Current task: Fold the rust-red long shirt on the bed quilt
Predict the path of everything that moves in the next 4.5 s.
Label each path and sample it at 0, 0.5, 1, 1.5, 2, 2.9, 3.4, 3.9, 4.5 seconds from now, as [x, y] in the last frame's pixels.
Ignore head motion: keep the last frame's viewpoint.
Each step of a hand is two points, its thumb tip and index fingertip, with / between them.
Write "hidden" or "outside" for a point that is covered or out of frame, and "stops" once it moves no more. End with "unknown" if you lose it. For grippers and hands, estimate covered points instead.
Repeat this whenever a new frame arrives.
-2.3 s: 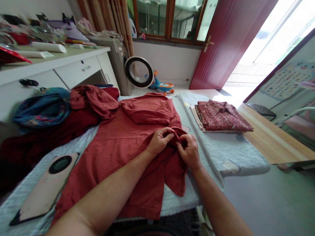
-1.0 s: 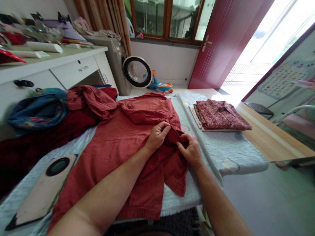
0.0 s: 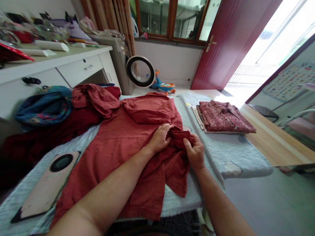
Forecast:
left hand: [170, 138]/[175, 127] [172, 140]/[172, 123] [165, 138]/[172, 123] [165, 134]/[170, 130] [166, 135]/[170, 131] [169, 141]/[174, 139] [171, 133]/[170, 125] [168, 140]/[173, 135] [178, 197]/[179, 188]
right hand: [185, 139]/[184, 137] [193, 137]/[188, 135] [203, 135]/[197, 136] [193, 136]/[193, 138] [206, 134]/[205, 136] [188, 163]/[179, 161] [192, 162]/[194, 152] [206, 174]/[203, 165] [213, 168]/[205, 157]

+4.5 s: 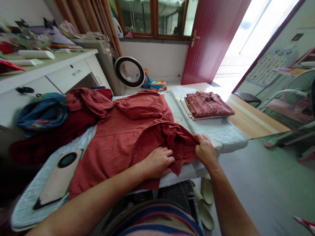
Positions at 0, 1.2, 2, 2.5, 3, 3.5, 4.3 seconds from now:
rust-red long shirt: [135, 136] [131, 141] stops
left hand: [172, 171]/[173, 165] [153, 188]/[160, 165] [158, 193]/[164, 185] [157, 185]/[161, 179] [158, 137]/[161, 134] [155, 139]/[159, 137] [160, 133]/[165, 133]
right hand: [199, 146]/[192, 139] [171, 185]/[169, 179] [173, 166]/[168, 167] [193, 145]/[187, 145] [194, 152]/[190, 148] [181, 157]/[178, 157] [194, 157]/[189, 156]

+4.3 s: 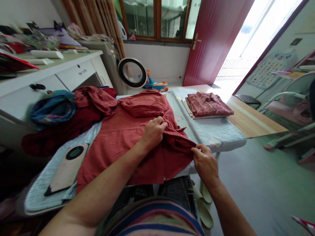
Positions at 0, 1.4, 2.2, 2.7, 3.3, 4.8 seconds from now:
left hand: [162, 129]/[166, 129] [157, 184]/[158, 174] [159, 186]/[161, 178] [153, 150]/[160, 145] [155, 158]/[156, 160] [175, 132]/[174, 132]
right hand: [194, 153]/[190, 152] [169, 173]/[167, 174] [175, 159]/[172, 157] [187, 156]/[180, 154] [187, 142]/[186, 147] [176, 129]/[174, 122]

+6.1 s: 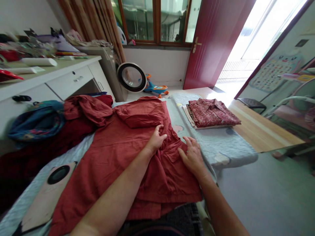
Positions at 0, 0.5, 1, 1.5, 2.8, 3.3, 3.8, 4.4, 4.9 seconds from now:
rust-red long shirt: [132, 151] [134, 150] [134, 150] [128, 154] [129, 156] [130, 157] [129, 158] [127, 157] [126, 166]
left hand: [165, 136]/[165, 127] [153, 122]/[152, 118] [146, 120]/[143, 114] [151, 147]/[158, 143] [173, 178]/[178, 169] [172, 186]/[178, 173] [181, 200]/[193, 180] [181, 200]/[185, 187] [176, 208]/[189, 196]
right hand: [180, 149]/[182, 138] [177, 150]/[175, 140] [169, 155]/[168, 144] [160, 207]/[158, 179] [211, 164]/[214, 154] [216, 177]/[214, 175] [209, 182]/[205, 177] [214, 175]/[210, 166] [224, 182]/[216, 171]

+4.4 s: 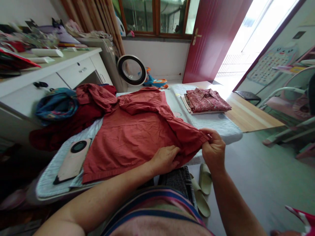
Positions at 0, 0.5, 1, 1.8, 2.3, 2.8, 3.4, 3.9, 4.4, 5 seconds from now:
left hand: [177, 163]/[180, 154] [173, 165]/[183, 156] [178, 174]/[185, 167] [161, 128]/[163, 120] [156, 131]/[155, 126] [169, 129]/[169, 132] [171, 131]/[170, 131] [166, 129]/[166, 128] [160, 127]/[162, 127] [162, 143]/[164, 134]
right hand: [202, 140]/[199, 133] [208, 142]/[202, 134] [200, 144]/[194, 139] [165, 161]/[158, 158] [166, 156]/[166, 142] [174, 124]/[173, 124] [174, 127]/[174, 128] [173, 126]/[169, 126] [169, 130]/[165, 130] [164, 132]/[167, 128]

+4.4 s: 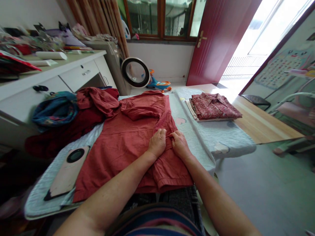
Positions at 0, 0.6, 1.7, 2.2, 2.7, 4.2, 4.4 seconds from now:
left hand: [163, 135]/[165, 134] [165, 153]/[167, 143] [173, 156]/[173, 143] [171, 157]/[172, 144] [174, 140]/[172, 140] [172, 142]/[183, 130] [173, 140]/[179, 133]
right hand: [173, 138]/[169, 138] [168, 140]/[171, 135] [170, 140]/[166, 135] [176, 134]/[168, 134] [176, 134]/[172, 134] [177, 126]/[175, 127] [174, 130]/[172, 126]

